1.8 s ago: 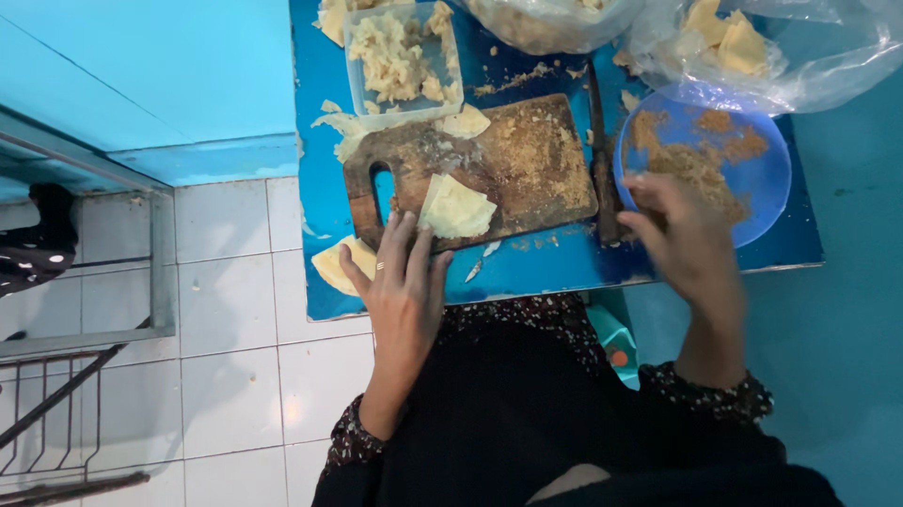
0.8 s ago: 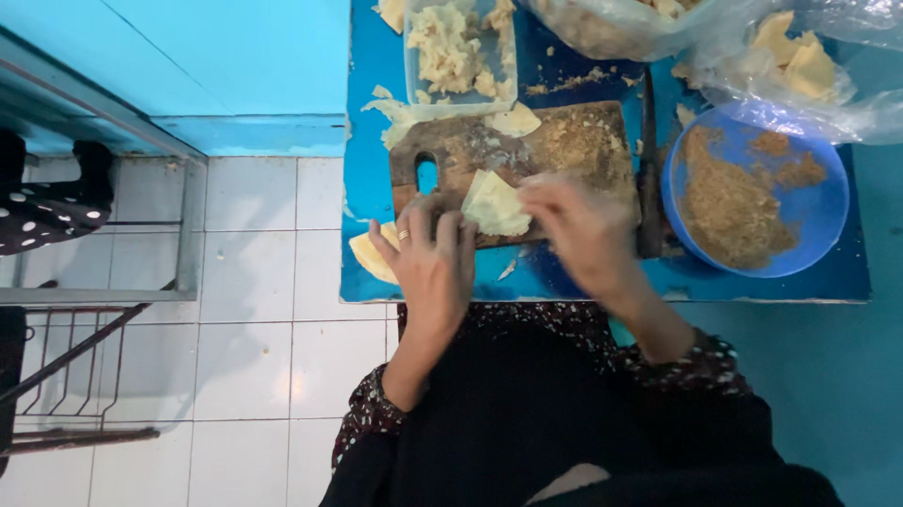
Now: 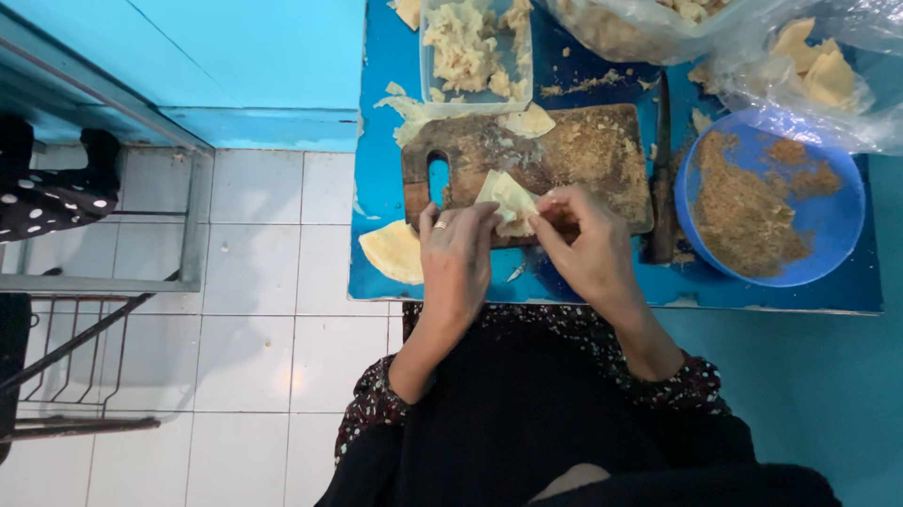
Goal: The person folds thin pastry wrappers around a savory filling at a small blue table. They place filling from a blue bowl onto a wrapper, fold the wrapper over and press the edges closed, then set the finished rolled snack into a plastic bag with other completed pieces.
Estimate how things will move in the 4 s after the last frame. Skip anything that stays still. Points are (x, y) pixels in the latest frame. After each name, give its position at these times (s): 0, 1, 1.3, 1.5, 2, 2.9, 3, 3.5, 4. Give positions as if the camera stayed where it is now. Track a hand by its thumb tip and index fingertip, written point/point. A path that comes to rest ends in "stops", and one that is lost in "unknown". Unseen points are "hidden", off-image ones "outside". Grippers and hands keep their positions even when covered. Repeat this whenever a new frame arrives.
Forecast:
thin pastry wrapper: (508, 203) (504, 196) (499, 195) (503, 194) (503, 188) (505, 183) (504, 184) (648, 28) hidden
left hand: (492, 222)/(494, 209) (494, 215)/(481, 207) (493, 215)/(489, 208) (491, 205)/(487, 198) (491, 200)/(491, 194) (492, 216)/(467, 206) (491, 218)/(466, 209) (488, 220)/(475, 219) (489, 222)/(472, 218)
right hand: (535, 218)/(543, 204) (519, 217)/(527, 207) (515, 212)/(521, 200) (518, 220)/(521, 207) (517, 204)/(521, 195) (498, 165)/(521, 149) (504, 178)/(523, 158) (648, 42)/(660, 39) (702, 231)/(705, 215)

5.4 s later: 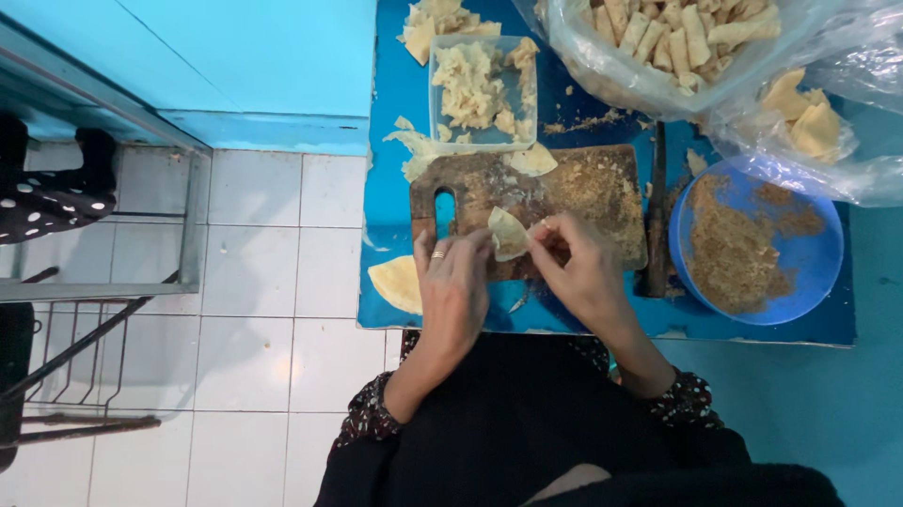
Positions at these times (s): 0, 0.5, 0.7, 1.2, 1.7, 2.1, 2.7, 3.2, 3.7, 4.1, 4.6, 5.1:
thin pastry wrapper: (508, 234) (504, 230) (502, 227) (496, 218) (502, 216) (495, 214) (492, 205) hidden hidden hidden hidden hidden
stack of pale yellow pastry wrappers: (399, 283) (399, 283) (399, 283) (399, 283) (399, 283) (399, 283) (414, 279) (414, 281) (547, 234) (522, 255) (503, 255) (442, 259)
thin pastry wrapper: hidden hidden hidden hidden hidden hidden hidden hidden hidden hidden (513, 239) (512, 215)
left hand: (489, 251)/(486, 240) (493, 264)/(494, 242) (491, 259)/(492, 239) (489, 241)/(487, 231) (485, 227)/(480, 220) (461, 221)/(455, 203) (414, 270)/(397, 250) (413, 268)/(399, 231) (457, 265)/(430, 224) (511, 273)/(512, 239) (488, 260)/(501, 255) (433, 261)/(435, 245)
right hand: (530, 241)/(539, 232) (524, 247)/(525, 233) (520, 261)/(518, 238) (507, 229)/(513, 220) (509, 228)/(514, 213) (501, 203)/(504, 190) (491, 212)/(505, 195) (698, 88)/(725, 34) (564, 229)/(568, 182) (542, 250)/(554, 189) (530, 250)/(525, 239) (536, 231)/(531, 223)

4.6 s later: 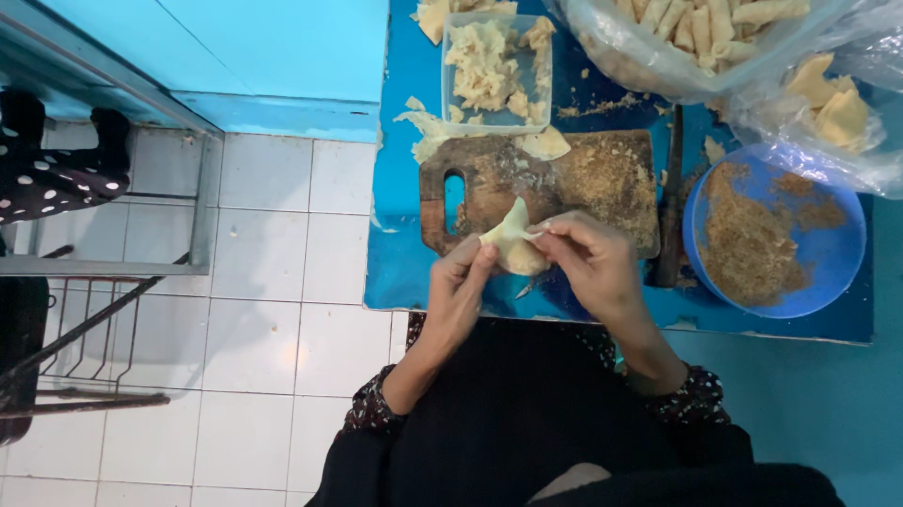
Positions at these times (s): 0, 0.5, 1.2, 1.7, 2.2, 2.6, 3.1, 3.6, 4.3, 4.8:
stack of pale yellow pastry wrappers: (514, 242) (451, 245) (492, 247) (498, 248) (481, 255) (444, 260) (496, 261) (489, 262) (430, 264) (417, 265)
thin pastry wrapper: (523, 227) (524, 202) (523, 207) (523, 207) (523, 207) (523, 207) (523, 207) (523, 207) (523, 207) hidden
thin pastry wrapper: hidden hidden hidden (510, 241) (563, 213) (529, 219) (532, 217) (532, 217) (532, 217) hidden
thin pastry wrapper: hidden hidden hidden hidden hidden hidden hidden (508, 253) (532, 222) (537, 220)
left hand: (498, 248)/(511, 243) (442, 247)/(444, 232) (502, 265)/(493, 252) (498, 261)/(495, 250) (470, 260)/(476, 247) (433, 262)/(437, 243) (474, 265)/(490, 265) (497, 274)/(490, 259) (414, 262)/(396, 237) (549, 273)/(537, 225)
right hand: (540, 239)/(535, 228) (547, 220)/(543, 211) (520, 258)/(523, 244) (522, 259)/(524, 249) (594, 217)/(588, 211) (526, 253)/(534, 236) (513, 262)/(509, 246) (524, 266)/(517, 258) (536, 249)/(539, 238) (540, 151)/(539, 112)

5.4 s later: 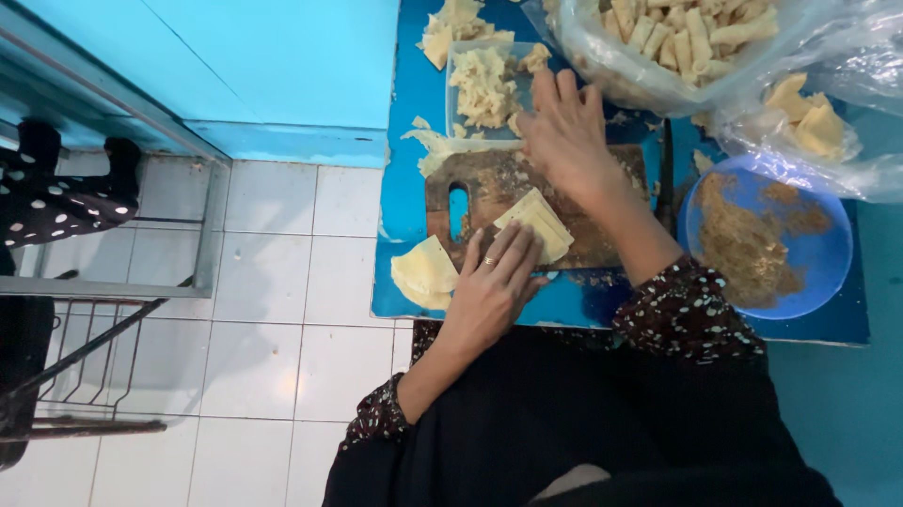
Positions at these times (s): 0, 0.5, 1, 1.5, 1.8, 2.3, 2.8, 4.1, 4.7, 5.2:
left hand: (543, 280)/(536, 236) (545, 285)/(537, 243) (546, 290)/(534, 244) (499, 263)/(491, 243) (499, 265)/(486, 251) (506, 259)/(498, 256) (510, 261)/(506, 257) (519, 259)/(515, 250) (522, 251)/(514, 244) (527, 244)/(522, 237)
right hand: (528, 146)/(533, 131) (572, 240)/(536, 213) (632, 208)/(602, 168) (713, 230)/(711, 208) (712, 241)/(715, 227) (613, 241)/(625, 226) (567, 258)/(568, 242) (540, 263)/(540, 248) (538, 250)/(543, 237) (537, 240)/(547, 225)

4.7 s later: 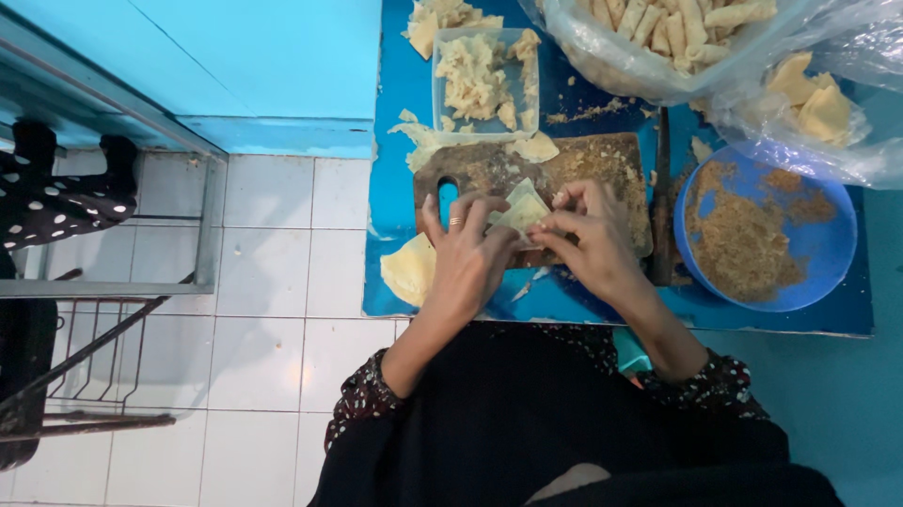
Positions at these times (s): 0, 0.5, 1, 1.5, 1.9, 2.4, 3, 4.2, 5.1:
thin pastry wrapper: (522, 215) (521, 207) (518, 206) (527, 196) (548, 171) hidden hidden hidden hidden
left hand: (517, 243)/(508, 236) (522, 235)/(517, 228) (514, 238)/(515, 221) (522, 235)/(511, 206) (524, 233)/(513, 210) (524, 228)/(512, 219) (486, 244)/(472, 236) (513, 235)/(508, 224) (518, 247)/(516, 238)
right hand: (533, 241)/(539, 227) (532, 231)/(542, 215) (536, 228)/(541, 214) (525, 187)/(548, 174) (544, 180)/(552, 166) (740, 8)/outside (689, 245)/(701, 223) (554, 236)/(571, 226) (554, 240)/(570, 224)

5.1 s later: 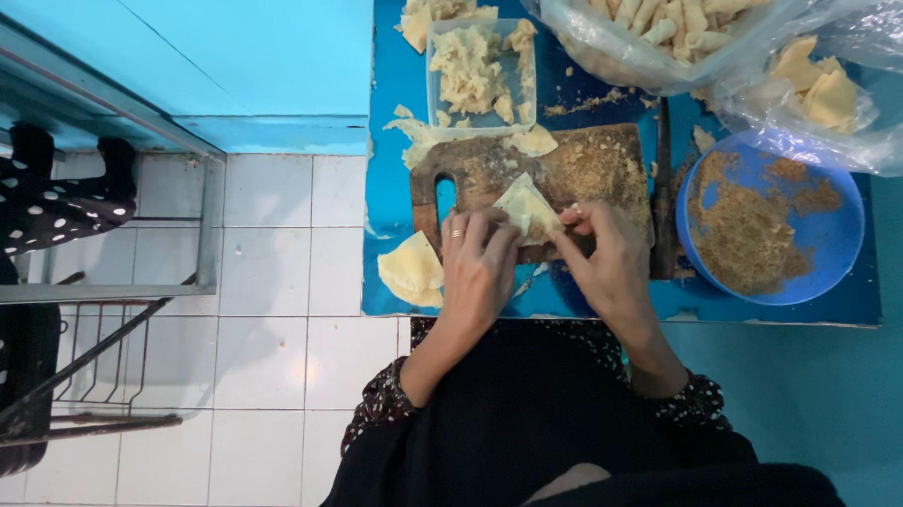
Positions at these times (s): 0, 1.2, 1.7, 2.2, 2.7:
thin pastry wrapper: (525, 210) (514, 193) (512, 170) (504, 164) (499, 161)
left hand: (516, 240)/(513, 231) (498, 208)/(498, 201) (499, 162)/(499, 151) (496, 149)/(491, 130) (501, 150)/(492, 136)
right hand: (553, 233)/(569, 216) (528, 225)/(527, 203) (498, 155)/(502, 143) (485, 145)/(495, 135) (491, 140)/(505, 127)

